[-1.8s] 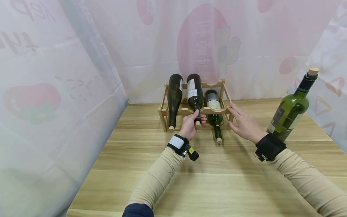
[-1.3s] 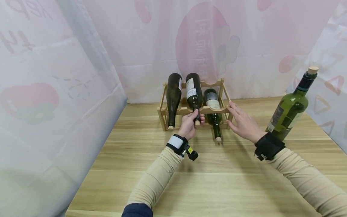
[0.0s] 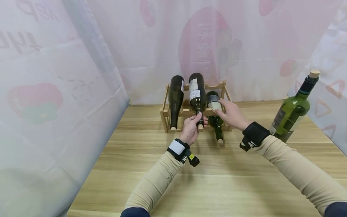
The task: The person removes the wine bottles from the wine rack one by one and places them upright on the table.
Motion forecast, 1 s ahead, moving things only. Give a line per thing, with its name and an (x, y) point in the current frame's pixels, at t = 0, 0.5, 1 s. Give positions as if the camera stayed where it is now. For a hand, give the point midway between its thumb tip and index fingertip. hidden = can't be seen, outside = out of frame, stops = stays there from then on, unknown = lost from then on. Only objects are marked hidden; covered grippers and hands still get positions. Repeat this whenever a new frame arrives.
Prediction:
right hand: (212, 105) (201, 95) (201, 94)

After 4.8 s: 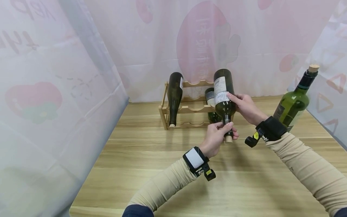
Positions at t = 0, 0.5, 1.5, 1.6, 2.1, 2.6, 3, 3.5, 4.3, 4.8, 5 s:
dark green wine bottle with white and grey labels: (224, 99) (226, 99) (231, 99) (232, 99) (234, 99) (237, 99) (240, 100) (241, 101) (244, 102) stops
left hand: (229, 125) (231, 125) (236, 126) (237, 125) (240, 126) (243, 127) (244, 127) (246, 128) stops
right hand: (222, 96) (225, 96) (229, 96) (229, 96) (232, 97) (235, 97) (237, 98) (239, 98) (242, 100) (245, 98) (250, 98)

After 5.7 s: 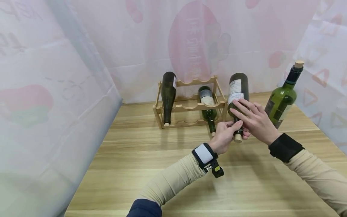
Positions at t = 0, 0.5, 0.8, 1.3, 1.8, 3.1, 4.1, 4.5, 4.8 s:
dark green wine bottle with white and grey labels: (239, 101) (244, 100) (244, 99) (242, 100) (244, 99) (244, 102) (250, 106) (254, 107) (258, 107)
left hand: (240, 123) (241, 122) (240, 117) (227, 115) (226, 111) (234, 114) (240, 118) (244, 118) (247, 118)
right hand: (232, 112) (235, 112) (234, 110) (236, 101) (236, 93) (243, 83) (251, 86) (255, 85) (259, 85)

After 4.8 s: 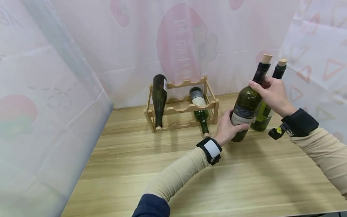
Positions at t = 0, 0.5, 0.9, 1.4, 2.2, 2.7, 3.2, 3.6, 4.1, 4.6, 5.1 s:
dark green wine bottle with white and grey labels: (247, 105) (252, 106) (257, 107) (261, 108) (268, 108) (272, 109) (275, 109) (277, 108) (280, 109) stops
left hand: (237, 117) (242, 118) (247, 119) (251, 119) (258, 119) (261, 120) (264, 120) (266, 120) (268, 120) stops
right hand: (246, 84) (251, 85) (256, 85) (261, 85) (268, 85) (272, 85) (276, 84) (277, 84) (280, 85) (280, 87) (279, 90)

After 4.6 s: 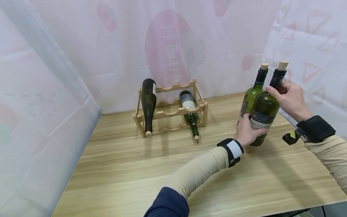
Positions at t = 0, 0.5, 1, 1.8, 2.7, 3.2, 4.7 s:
right hand: (263, 89) (262, 92) (262, 94) (262, 97) (263, 100) stops

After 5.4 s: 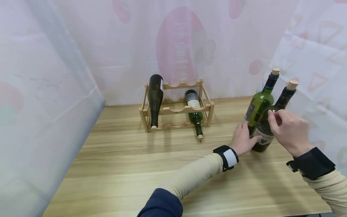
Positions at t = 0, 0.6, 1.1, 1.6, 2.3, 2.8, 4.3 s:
left hand: (250, 128) (220, 125) (205, 123) (196, 122) (186, 122) (178, 122) (155, 128)
right hand: (268, 115) (240, 116) (224, 115) (211, 116) (203, 115) (199, 115) (199, 118)

